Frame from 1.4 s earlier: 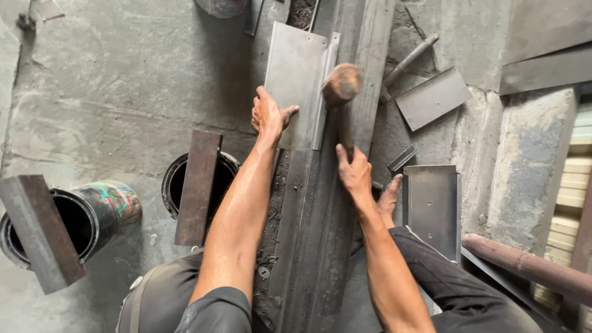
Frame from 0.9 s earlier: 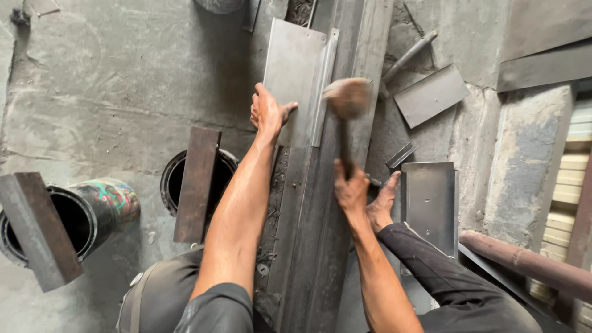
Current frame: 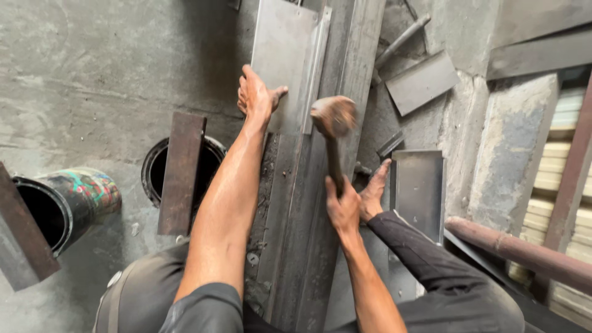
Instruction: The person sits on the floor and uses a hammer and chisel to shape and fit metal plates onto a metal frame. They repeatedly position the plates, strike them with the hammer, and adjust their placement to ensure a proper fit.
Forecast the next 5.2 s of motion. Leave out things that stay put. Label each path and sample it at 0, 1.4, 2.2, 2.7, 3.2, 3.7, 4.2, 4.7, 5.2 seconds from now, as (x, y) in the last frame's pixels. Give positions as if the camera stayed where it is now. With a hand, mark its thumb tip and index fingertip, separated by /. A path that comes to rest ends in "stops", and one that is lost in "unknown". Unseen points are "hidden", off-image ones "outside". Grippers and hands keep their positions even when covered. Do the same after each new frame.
flat steel plate with a folded edge: (288, 67) (289, 66) (286, 66) (293, 132) (269, 149) (302, 177) (292, 185) (312, 205) (315, 204)
wooden mallet: (334, 128) (347, 12) (324, 141) (400, 137) (448, 152) stops
ball-peen hammer: hidden hidden hidden hidden (363, 267) (363, 267) (340, 213) (330, 190) (444, 165)
left hand: (287, 89)/(252, 72) (288, 91)/(251, 73) (285, 84)/(251, 68) (272, 161)/(239, 144) (250, 166)/(217, 152) (291, 149)/(296, 133) (286, 156)/(286, 158) (317, 188)/(306, 191) (313, 185)/(306, 191)
right hand: (329, 178)/(335, 173) (342, 69)/(351, 80) (320, 185)/(326, 178) (349, 160)/(387, 126) (317, 146)/(327, 132) (317, 181)/(332, 168) (313, 199)/(330, 186) (310, 218)/(332, 208) (390, 177)/(401, 171)

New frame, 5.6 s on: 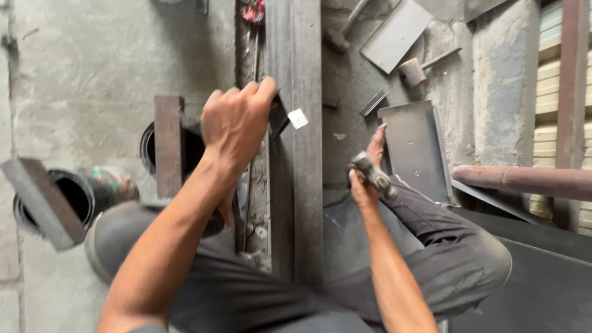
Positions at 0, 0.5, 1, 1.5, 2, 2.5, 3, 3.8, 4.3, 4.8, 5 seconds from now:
flat steel plate with a folded edge: (276, 116) (276, 117) (277, 118) (275, 119) (270, 121) (264, 150) (270, 146) (270, 144) (270, 145) (269, 140) (272, 138)
ball-peen hammer: (370, 178) (355, 139) (382, 119) (339, 133) (351, 139) (357, 171) (350, 156) (348, 140) (335, 148) (333, 187) (349, 200)
left hand: (259, 87)/(260, 95) (268, 85)/(264, 96) (265, 83)/(261, 95) (263, 84)/(260, 96) (265, 95)/(259, 82) (286, 125)/(271, 91) (289, 181)/(289, 130) (289, 183)/(290, 125) stops
right hand: (350, 172)/(359, 160) (375, 202)/(386, 142) (385, 190)/(404, 128) (358, 190)/(368, 135) (368, 192)/(377, 144) (374, 201)/(383, 182) (344, 159)/(336, 142) (343, 155)/(349, 144) (336, 148)/(348, 138) (329, 196)/(337, 185) (335, 203)/(340, 193)

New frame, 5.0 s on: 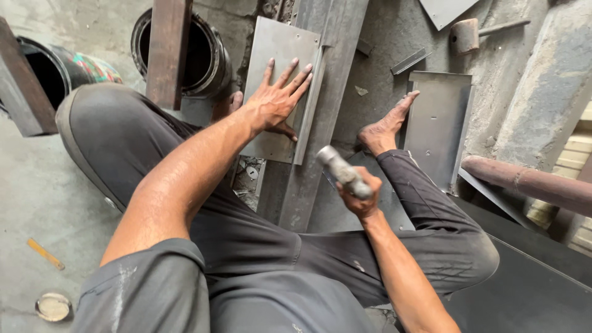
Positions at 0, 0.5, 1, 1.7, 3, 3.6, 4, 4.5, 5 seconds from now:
flat steel plate with a folded edge: (282, 91) (281, 95) (249, 104) (263, 103) (258, 96) (254, 103) (256, 99) (267, 99) (270, 103)
ball-peen hammer: (347, 178) (354, 120) (337, 145) stops
wide-bladed steel chisel: (336, 176) (336, 176) (336, 176) (336, 176) (336, 176) (336, 176) (336, 176) (344, 174) (351, 171)
short flat steel bar: hidden hidden hidden hidden hidden hidden hidden (345, 126) (299, 155)
left hand: (292, 145)/(307, 76) (291, 130)/(256, 68) (268, 128)/(263, 97) (286, 129)/(299, 99) (289, 137)/(304, 95) (286, 145)/(300, 100) (290, 141)/(301, 98) (278, 108)/(307, 93) (278, 107)/(307, 100)
right hand: (335, 179)/(343, 170) (342, 134)/(356, 128) (349, 130)/(352, 122) (342, 141)/(344, 136) (351, 155)/(356, 157) (314, 136)/(319, 134) (300, 132)/(303, 127) (352, 137)/(349, 127) (312, 151)/(303, 149)

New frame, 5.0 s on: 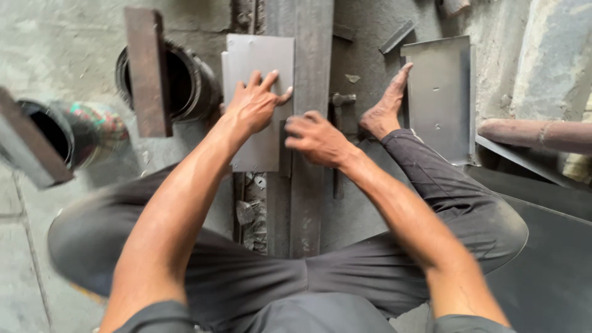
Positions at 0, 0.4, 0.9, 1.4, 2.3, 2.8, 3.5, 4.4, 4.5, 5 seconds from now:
flat steel plate with a folded edge: (258, 104) (247, 101) (253, 99) (269, 94) (269, 87) stops
ball-peen hammer: (339, 131) (339, 131) (339, 131) (339, 131) (349, 115) (394, 90) (275, 157) (347, 49) stops
wide-bladed steel chisel: (361, 150) (363, 148) (359, 150) (287, 151) (275, 127) (287, 121) (288, 119) (287, 122) (282, 119) (297, 104)
short flat steel bar: (286, 153) (291, 135) (291, 135) (291, 135) hidden hidden hidden hidden hidden hidden
left hand: (262, 108)/(290, 93) (251, 118)/(285, 93) (261, 109)/(287, 87) (273, 99)/(296, 84) (278, 132)/(275, 144) (293, 122)/(289, 130) (300, 123)/(297, 130) (291, 120)/(289, 129) (288, 121)/(289, 127) (304, 109)/(303, 112)
right hand: (304, 144)/(295, 143) (357, 141)/(372, 137) (354, 150)/(367, 141) (286, 156)/(284, 137) (329, 130)/(352, 113) (377, 110)/(390, 95) (314, 218)/(280, 172) (346, 74)/(347, 24) stops

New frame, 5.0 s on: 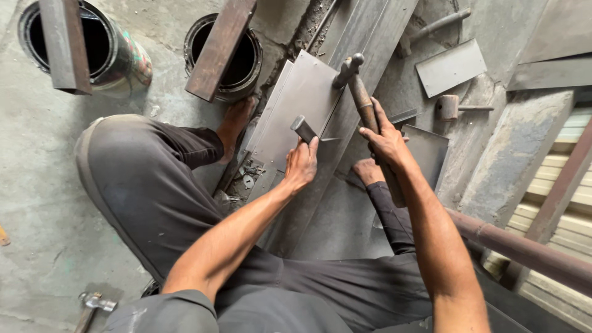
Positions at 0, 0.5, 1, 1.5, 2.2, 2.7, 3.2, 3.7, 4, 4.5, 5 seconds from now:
ball-peen hammer: (368, 116) (368, 112) (372, 109) (274, 86) (358, 88) (349, 70) (315, 34) (369, 94) (347, 164) (352, 190) (352, 190)
wide-bladed steel chisel: (310, 135) (306, 103) (314, 113) (315, 114) (314, 112) (331, 80) (330, 77) (335, 84) (333, 94) (341, 125) (340, 152)
left hand: (314, 142)/(308, 145) (307, 98)/(304, 117) (317, 119)/(308, 124) (317, 121)/(307, 128) (318, 113)/(311, 115) (334, 86)/(327, 84) (334, 86)/(325, 87) (333, 85)/(324, 79) (339, 94)/(329, 81) (333, 127)/(334, 105) (317, 113)/(320, 94)
right hand: (360, 131)/(375, 96) (362, 129)/(378, 94) (381, 151)/(402, 100) (347, 157)/(350, 88) (360, 108)/(375, 72) (362, 106)/(375, 58) (363, 113)/(369, 45) (375, 145)/(400, 105) (344, 176)/(359, 163) (364, 135)/(364, 132) (343, 157)/(351, 154)

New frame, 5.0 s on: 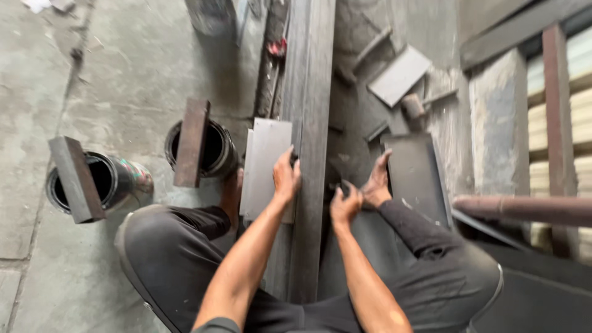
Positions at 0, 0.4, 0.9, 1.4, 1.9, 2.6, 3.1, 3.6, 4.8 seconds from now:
flat steel plate with a folded edge: (268, 169) (271, 174) (282, 180) (284, 176) (357, 127) (350, 76) stops
wide-bladed steel chisel: (335, 183) (353, 157) stops
short flat steel bar: (294, 159) (293, 157) (285, 151) (270, 147) (249, 121) (338, 141) (368, 134) (301, 130) hidden
steel tray with two holes: (416, 180) (416, 180) (416, 180) (416, 180) (416, 180) (415, 186) (418, 194) (458, 110) (281, 148)
left hand: (296, 161)/(291, 146) (300, 163)/(296, 151) (293, 149)/(286, 142) (265, 143)/(270, 144) (255, 131)/(253, 129) (341, 145)/(336, 142) (367, 145)/(366, 135) (303, 133)/(304, 122) (218, 120)/(200, 147)
right hand: (337, 187)/(343, 182) (300, 205)/(304, 184) (301, 200)/(304, 180) (291, 211)/(293, 187) (368, 163)/(377, 154) (389, 169)/(397, 168) (396, 196)/(403, 190) (468, 92)/(467, 91) (271, 122)/(275, 120)

